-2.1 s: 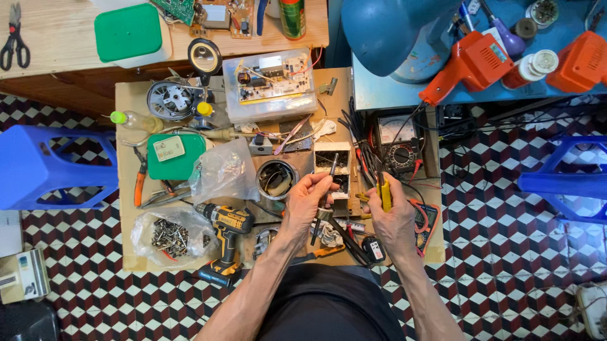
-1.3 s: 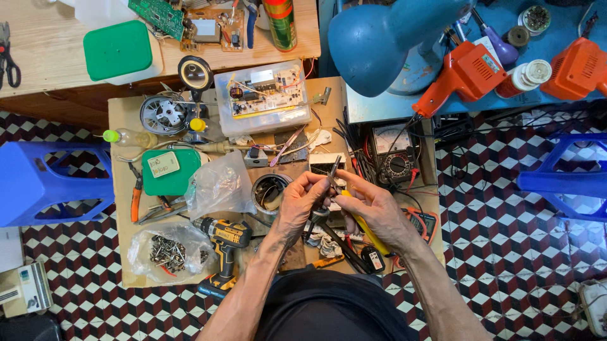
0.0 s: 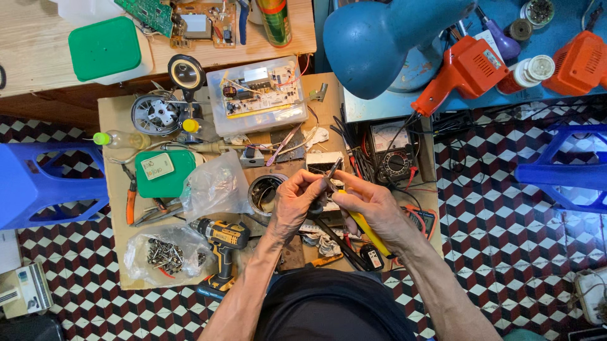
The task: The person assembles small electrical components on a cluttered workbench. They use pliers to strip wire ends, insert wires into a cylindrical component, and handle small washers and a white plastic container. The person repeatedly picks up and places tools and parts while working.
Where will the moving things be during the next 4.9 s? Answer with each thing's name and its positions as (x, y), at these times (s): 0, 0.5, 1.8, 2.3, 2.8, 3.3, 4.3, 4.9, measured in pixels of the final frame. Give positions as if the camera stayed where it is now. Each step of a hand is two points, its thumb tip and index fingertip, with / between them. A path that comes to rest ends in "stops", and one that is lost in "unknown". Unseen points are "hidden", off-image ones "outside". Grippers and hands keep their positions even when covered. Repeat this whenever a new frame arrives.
metal motor rotor with shaft: (316, 201) (317, 192) (320, 191) (324, 193) (327, 196) (327, 199) (327, 184) (330, 183)
left hand: (321, 183)/(325, 182) (331, 184)/(326, 177) (330, 187)/(333, 181) (331, 183)/(338, 181) (328, 178)/(338, 186) (324, 175)/(333, 189) (324, 177)/(330, 178) (327, 185)/(332, 173)
right hand: (338, 199)/(333, 172) (341, 193)/(341, 168) (338, 197)/(341, 170) (337, 198)/(342, 171) (337, 197)/(344, 173) (335, 198)/(337, 171) (337, 193)/(339, 171) (344, 189)/(347, 169)

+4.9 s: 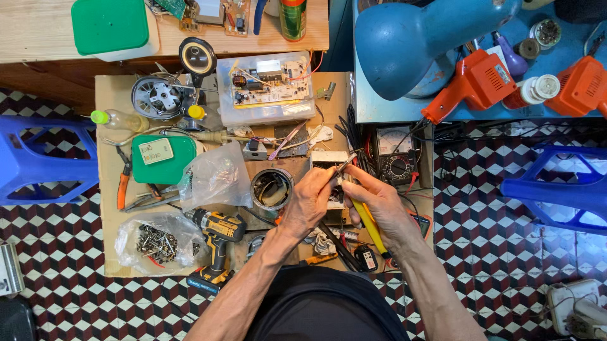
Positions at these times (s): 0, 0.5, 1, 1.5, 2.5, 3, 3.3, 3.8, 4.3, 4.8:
metal motor rotor with shaft: (334, 180) (337, 178) (330, 181) (352, 181) (361, 163) (362, 164) (352, 169) (276, 225) (246, 239) (246, 257)
left hand: (331, 182)/(337, 170) (334, 185)/(339, 169) (334, 178)/(333, 162) (348, 153)/(341, 145) (346, 123)/(356, 123) (346, 122)/(358, 126) (348, 128)/(352, 134) (268, 190)/(277, 183) (226, 211)/(233, 203) (231, 226)/(241, 218)
right hand: (349, 186)/(350, 167) (347, 181)/(341, 167) (363, 195)/(370, 186) (337, 187)/(352, 161) (345, 167)/(359, 148) (349, 168)/(349, 159) (338, 174)/(354, 156) (302, 236)/(307, 202) (355, 225)/(358, 222) (369, 218)/(368, 217)

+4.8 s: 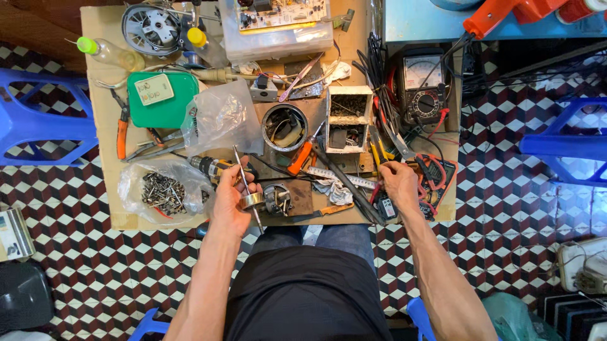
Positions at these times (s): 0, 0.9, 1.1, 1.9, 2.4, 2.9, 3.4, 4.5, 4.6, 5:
metal motor rotor with shaft: (251, 201) (278, 211) (287, 203) (344, 160) (351, 158) (355, 135) (356, 134) (358, 168) (349, 165) (294, 167)
left hand: (236, 165)/(246, 160) (272, 172)/(283, 168) (283, 167)/(292, 162) (345, 129)/(354, 115) (352, 122)/(359, 110) (355, 124)/(355, 109) (354, 121)/(354, 109) (368, 130)/(378, 126) (354, 122)/(369, 118) (291, 137)/(303, 133)
right hand: (382, 167)/(380, 168) (354, 167)/(356, 164) (399, 154)/(402, 151) (365, 139)/(355, 125) (371, 129)/(359, 120) (367, 126)/(363, 117) (367, 127)/(366, 105) (384, 130)/(379, 129) (394, 131)/(388, 132) (391, 154)/(386, 163)

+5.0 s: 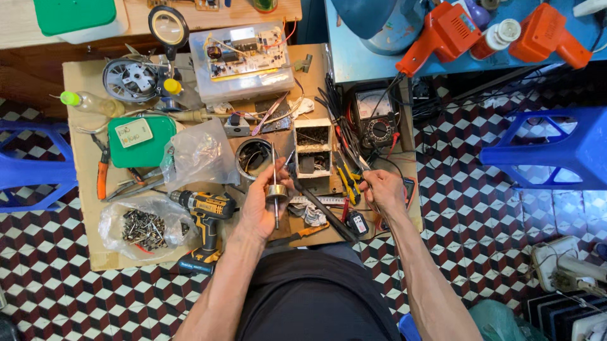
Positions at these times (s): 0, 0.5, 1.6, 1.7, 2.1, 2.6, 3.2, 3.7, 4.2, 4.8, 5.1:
metal motor rotor with shaft: (276, 192) (286, 224) (303, 202) (303, 199) (317, 181) (322, 176) (329, 181) (335, 164) (325, 167) (318, 171) (321, 173)
left hand: (271, 165)/(282, 161) (286, 203)/(293, 199) (323, 206)/(326, 187) (326, 206)/(326, 180) (336, 191)/(325, 142) (347, 185)/(321, 135) (338, 194)/(332, 123) (348, 177)/(344, 156) (334, 183)/(324, 154) (330, 183)/(316, 158) (333, 184)/(318, 159)
right hand: (366, 173)/(362, 181) (341, 192)/(347, 187) (359, 161)/(353, 162) (355, 161)/(350, 163) (347, 156)/(348, 169) (353, 151)/(338, 159) (350, 147)/(341, 154) (350, 151)/(346, 155) (345, 161)/(341, 171) (333, 168)/(326, 168) (332, 168)/(327, 168)

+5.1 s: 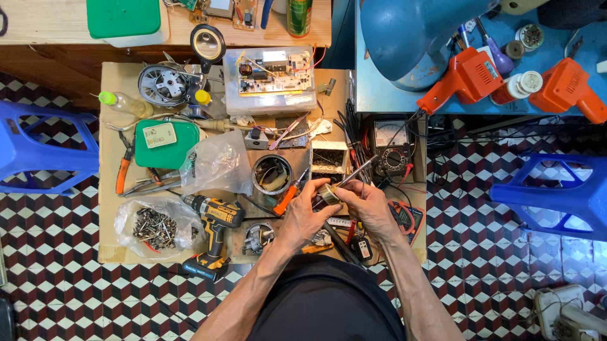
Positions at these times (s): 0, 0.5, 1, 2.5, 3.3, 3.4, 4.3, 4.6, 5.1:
metal motor rotor with shaft: (328, 194) (331, 191) (333, 158) (324, 166) (280, 192) (277, 197) (273, 225) (277, 221) (285, 214)
left hand: (339, 206)/(327, 180) (328, 205)/(328, 176) (340, 170)/(330, 141) (315, 168)/(320, 165) (280, 197)/(280, 184) (278, 199)/(279, 187) (270, 232)/(271, 215) (279, 225)/(276, 209) (292, 220)/(283, 203)
right hand: (340, 191)/(335, 189) (347, 183)/(343, 186) (357, 145)/(354, 154) (364, 175)/(351, 179) (343, 214)/(352, 192) (340, 207)/(344, 196) (330, 181)/(332, 181) (336, 177)/(340, 175) (335, 181)/(338, 171)

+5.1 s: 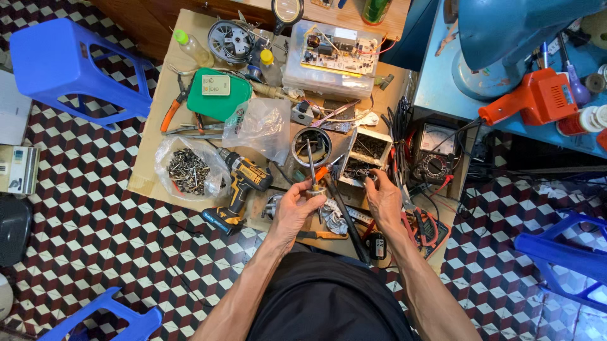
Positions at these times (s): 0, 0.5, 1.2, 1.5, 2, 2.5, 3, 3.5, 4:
metal motor rotor with shaft: (316, 192) (317, 190) (338, 180) (327, 185) (315, 194) (303, 204) (287, 205) (267, 197) (268, 189)
white plastic bottle with red label: (576, 122) (576, 122) (576, 122) (579, 126) (397, 188) (319, 188) (300, 178) (287, 175) (293, 179)
white bottle cap: (602, 117) (602, 117) (602, 117) (530, 145) (417, 188) (368, 174) (314, 159) (280, 169) (280, 169)
left hand: (322, 198)/(315, 182) (324, 195)/(316, 181) (332, 180)/(336, 178) (323, 187)/(328, 182) (341, 180)/(343, 186) (306, 184)/(316, 187) (273, 180)/(296, 175) (262, 170)/(290, 167) (272, 175)/(292, 165)
right hand: (368, 180)/(373, 172) (369, 186)/(367, 204) (567, 149)/(600, 143) (575, 120)/outside (413, 186)/(418, 175) (327, 177)/(325, 160) (325, 143)/(315, 153) (295, 187)/(300, 173) (284, 196)/(288, 198)

